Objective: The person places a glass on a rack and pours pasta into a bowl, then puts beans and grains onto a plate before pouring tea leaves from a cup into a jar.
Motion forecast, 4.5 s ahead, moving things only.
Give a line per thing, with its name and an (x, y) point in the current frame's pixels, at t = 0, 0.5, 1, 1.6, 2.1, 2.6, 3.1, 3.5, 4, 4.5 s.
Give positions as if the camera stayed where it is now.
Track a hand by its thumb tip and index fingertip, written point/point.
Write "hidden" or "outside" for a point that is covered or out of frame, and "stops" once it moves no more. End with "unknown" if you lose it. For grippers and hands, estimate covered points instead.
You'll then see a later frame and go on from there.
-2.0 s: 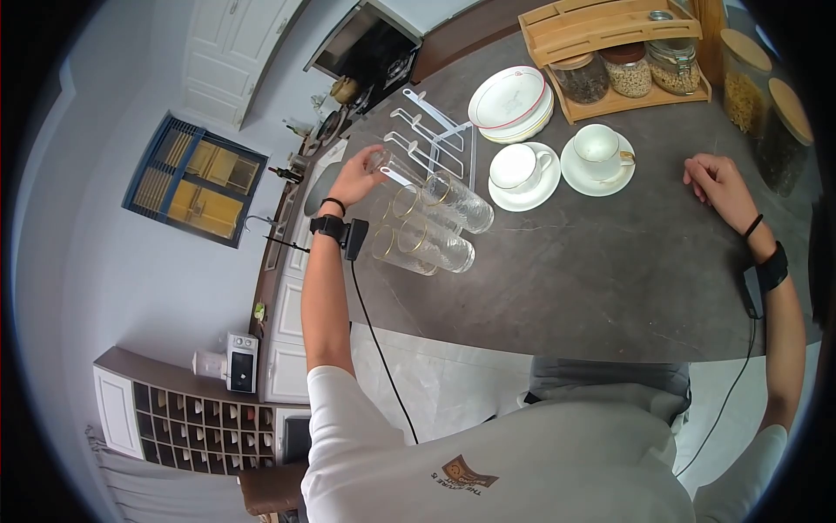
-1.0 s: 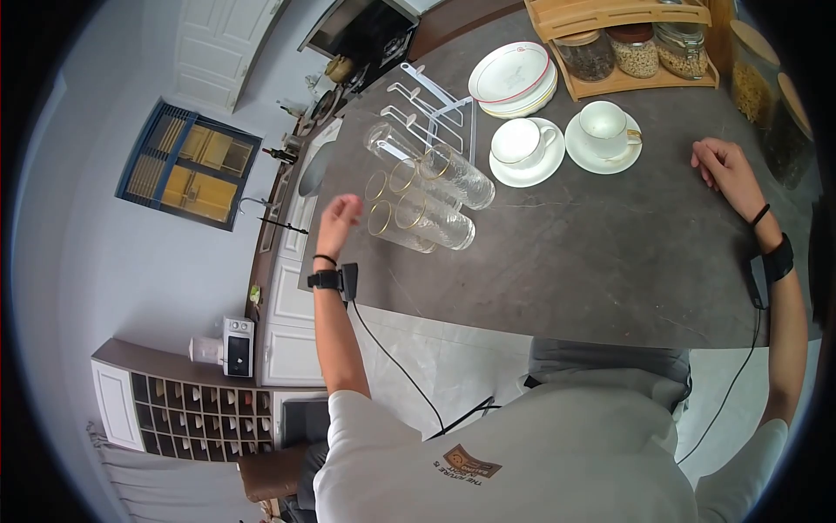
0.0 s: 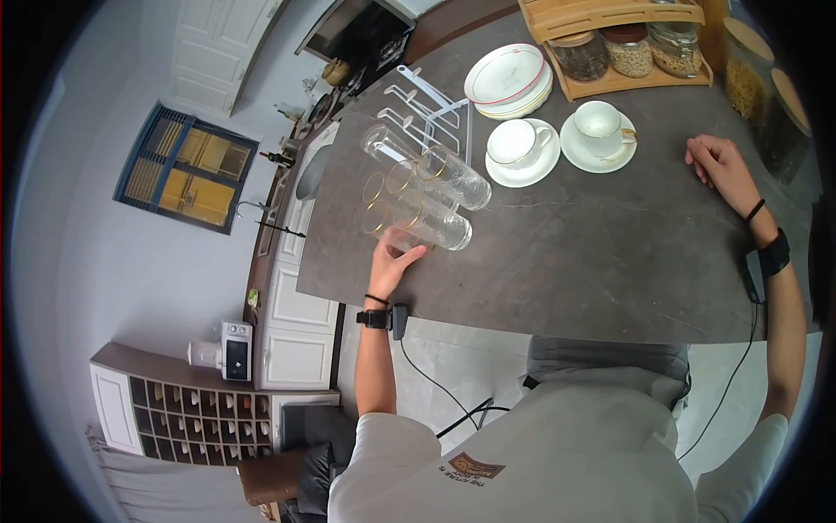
clear gold-rimmed drinking glass: (396, 229) (315, 176) (306, 100) (333, 90) (374, 101) (395, 117) stops
clear gold-rimmed drinking glass: (391, 197) (391, 197) (391, 197) (391, 197) (391, 197) (391, 197) (391, 197) (391, 197) (393, 200) (328, 152)
left hand: (422, 249)/(407, 224) (331, 200)/(319, 184) (299, 117)/(284, 116) (323, 81)/(303, 69) (376, 92)/(363, 74) (398, 119)/(389, 98) (395, 114)/(380, 94) (357, 164)/(351, 151) (418, 218)/(406, 195) (345, 175)/(337, 165)

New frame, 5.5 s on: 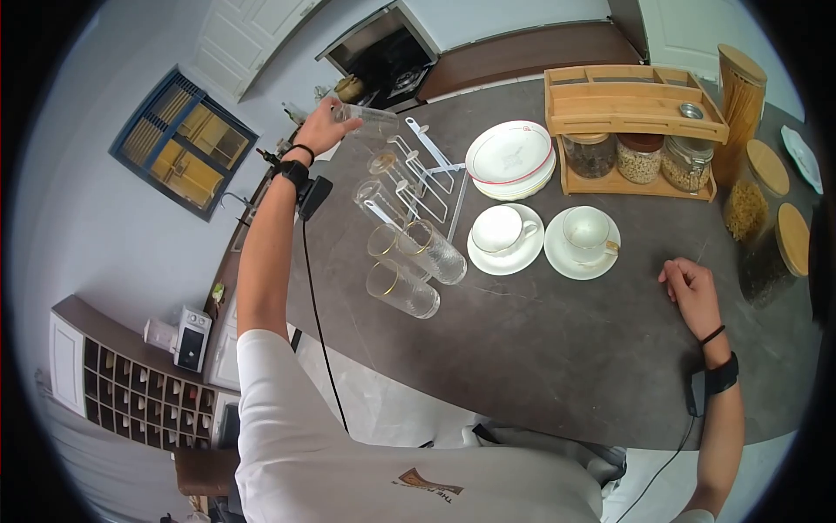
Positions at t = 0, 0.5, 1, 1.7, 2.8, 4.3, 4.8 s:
clear gold-rimmed drinking glass: (366, 122) (386, 134) (403, 147) stops
clear gold-rimmed drinking glass: (402, 290) (402, 290) (402, 290) (402, 290) (406, 287) (354, 151) (384, 170)
left hand: (360, 123)/(335, 105) (388, 125)/(375, 109) (405, 143)/(394, 126) (344, 156)/(337, 136) (425, 318)/(406, 282) (334, 151)/(320, 127) (382, 169)/(371, 139)

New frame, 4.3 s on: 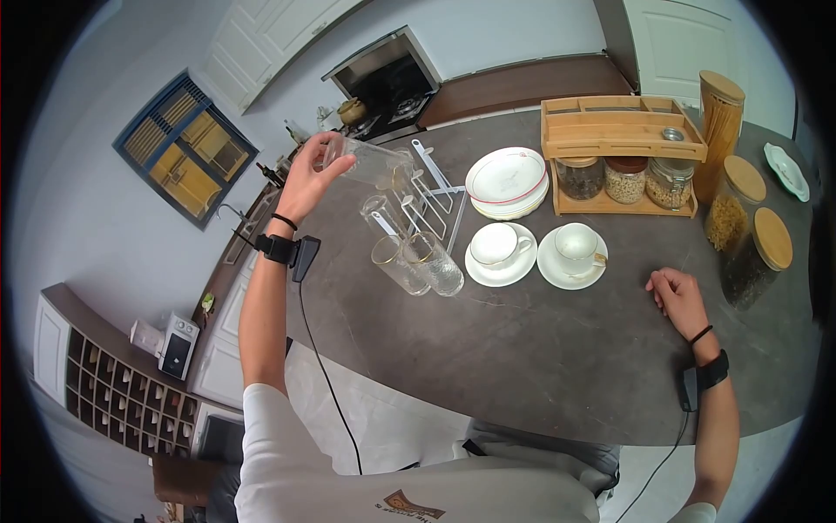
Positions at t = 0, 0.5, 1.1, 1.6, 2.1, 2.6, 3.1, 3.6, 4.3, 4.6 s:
clear gold-rimmed drinking glass: (367, 163) (393, 184) (417, 213) (416, 212) (422, 217) stops
clear gold-rimmed drinking glass: (400, 265) (400, 265) (400, 265) (400, 265) (400, 265) (401, 265) (354, 251) (340, 151) (385, 153) (397, 159)
left hand: (352, 160)/(339, 138) (394, 181)/(384, 154) (416, 215)/(413, 183) (405, 203)/(400, 174) (391, 290)/(391, 266) (423, 292)/(411, 267) (374, 284)/(364, 258) (337, 181)/(337, 166) (368, 136)/(358, 118) (393, 147)/(382, 128)

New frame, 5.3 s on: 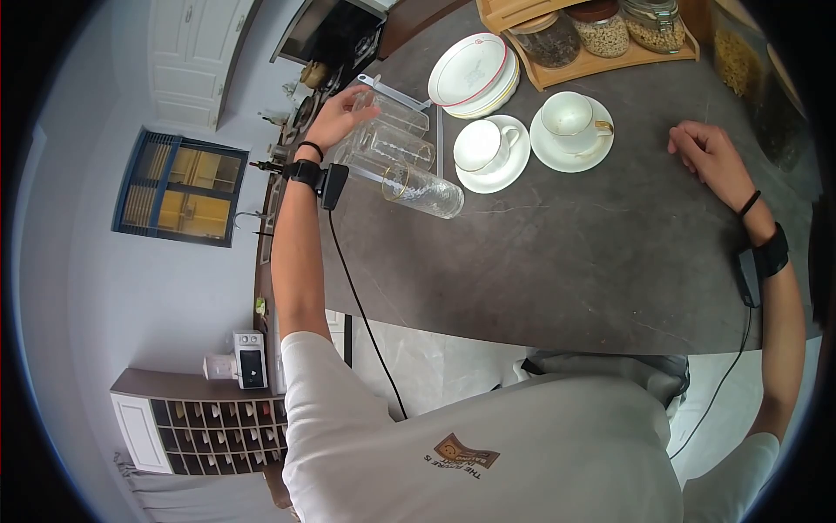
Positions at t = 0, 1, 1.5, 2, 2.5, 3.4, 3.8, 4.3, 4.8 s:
clear gold-rimmed drinking glass: (423, 191) (423, 191) (424, 191) (409, 200) (296, 110) (337, 73) (361, 79) (391, 91) (396, 91)
left hand: (378, 111)/(371, 91) (330, 135)/(329, 136) (448, 220)/(429, 185) (435, 233)/(416, 197) (321, 136)/(310, 120) (321, 76)/(302, 75) (352, 70)/(333, 64) (384, 85)/(366, 73) (388, 87)/(366, 72)

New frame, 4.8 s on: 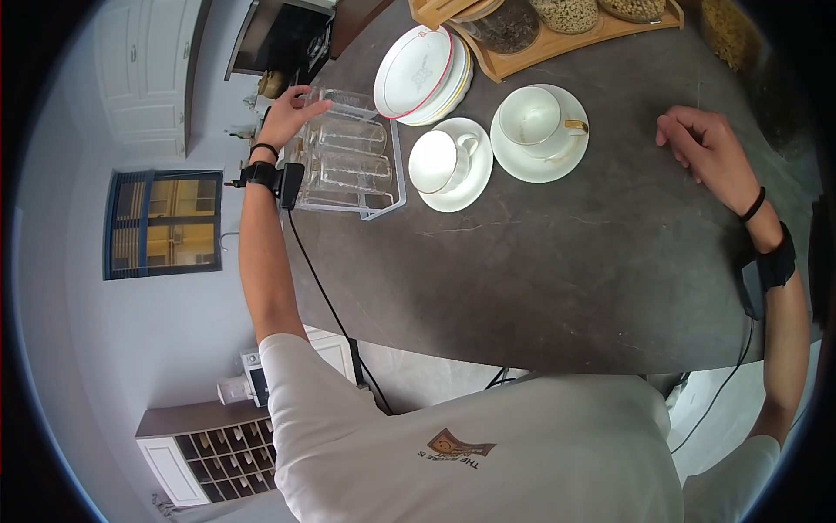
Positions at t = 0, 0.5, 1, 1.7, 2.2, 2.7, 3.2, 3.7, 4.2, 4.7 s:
left hand: (328, 106)/(306, 91) (292, 93)/(280, 88) (412, 187)/(393, 223) (446, 200)/(440, 231) (505, 194)/(486, 230) (499, 205)/(474, 233) (502, 210)/(469, 237) (503, 208)/(472, 233) (504, 209)/(474, 236) (505, 210)/(479, 237)
right hand: (662, 118)/(670, 149) (662, 119)/(669, 149) (661, 126)/(664, 150) (615, 142)/(625, 168) (635, 151)/(664, 180) (615, 173)/(658, 182) stops

